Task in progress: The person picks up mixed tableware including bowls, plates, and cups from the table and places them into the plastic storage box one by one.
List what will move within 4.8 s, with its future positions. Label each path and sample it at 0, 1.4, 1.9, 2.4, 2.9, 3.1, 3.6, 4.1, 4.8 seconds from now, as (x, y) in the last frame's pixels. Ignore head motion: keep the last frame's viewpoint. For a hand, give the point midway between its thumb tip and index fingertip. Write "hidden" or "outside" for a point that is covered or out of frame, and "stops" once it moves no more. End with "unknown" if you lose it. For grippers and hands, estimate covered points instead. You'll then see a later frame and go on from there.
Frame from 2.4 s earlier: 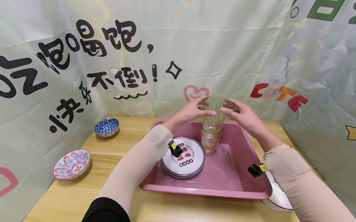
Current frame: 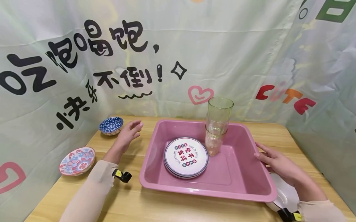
blue patterned bowl: (111, 126) (111, 126) (113, 125) (113, 125) (114, 125) (114, 125) (115, 125) (118, 125) (128, 116)
left hand: (143, 122) (113, 132) (106, 128) (106, 129) (107, 130) (107, 130) (107, 131) (110, 129) (118, 118)

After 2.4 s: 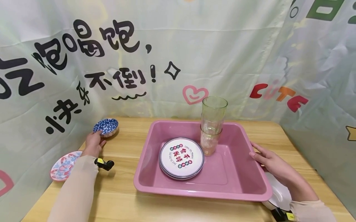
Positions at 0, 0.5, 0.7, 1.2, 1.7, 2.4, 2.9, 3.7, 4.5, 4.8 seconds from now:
blue patterned bowl: (106, 128) (106, 128) (106, 127) (107, 128) (111, 127) (120, 118) (130, 114) (158, 113) (185, 124) (193, 127)
left hand: (99, 131) (100, 133) (101, 133) (101, 133) (103, 131) (111, 120) (122, 114) (149, 111) (178, 119) (185, 121)
right hand: (254, 148) (254, 148) (254, 148) (254, 148) (254, 148) (254, 148) (253, 150) (253, 150) (265, 141) (260, 135)

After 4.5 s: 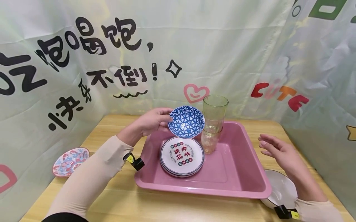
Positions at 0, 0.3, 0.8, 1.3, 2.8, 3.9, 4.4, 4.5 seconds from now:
blue patterned bowl: (186, 122) (194, 125) (206, 132) (215, 143) (216, 163) (217, 169) stops
left hand: (179, 117) (186, 119) (198, 125) (207, 134) (208, 158) (211, 159) (212, 156) (212, 154)
right hand: (265, 139) (261, 134) (240, 129) (229, 136) (232, 161) (231, 165) (231, 156) (230, 154)

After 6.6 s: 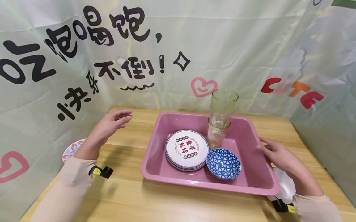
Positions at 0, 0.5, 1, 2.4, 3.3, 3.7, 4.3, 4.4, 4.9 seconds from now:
pink floral bowl: (72, 150) (72, 150) (72, 150) (84, 152) (94, 144) (104, 136) (122, 123) (125, 122) (143, 119)
left hand: (133, 115) (105, 123) (85, 137) (70, 153) (83, 146) (92, 136) (111, 120) (115, 118) (136, 112)

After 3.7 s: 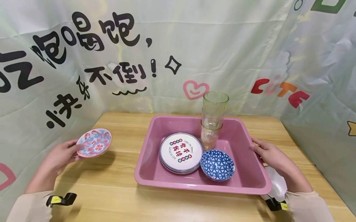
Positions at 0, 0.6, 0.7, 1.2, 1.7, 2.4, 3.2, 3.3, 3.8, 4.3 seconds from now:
pink floral bowl: (94, 142) (112, 128) (116, 127) (134, 122) (156, 120) (184, 123) (210, 134) (211, 136) (214, 144) (214, 152)
left hand: (84, 143) (103, 125) (107, 123) (128, 117) (150, 113) (178, 115) (203, 125) (204, 127) (208, 135) (209, 144)
right hand: (253, 142) (253, 143) (253, 144) (258, 143) (255, 129) (232, 123) (222, 129) (223, 132) (226, 140) (227, 149)

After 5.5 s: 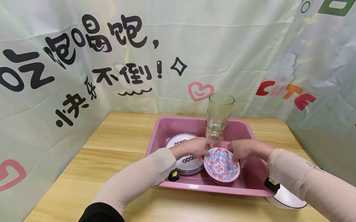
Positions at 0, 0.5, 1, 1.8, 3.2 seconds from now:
left hand: (214, 155) (213, 156) (212, 154) (195, 130) (158, 133)
right hand: (236, 162) (238, 160) (237, 157) (240, 144) (291, 158)

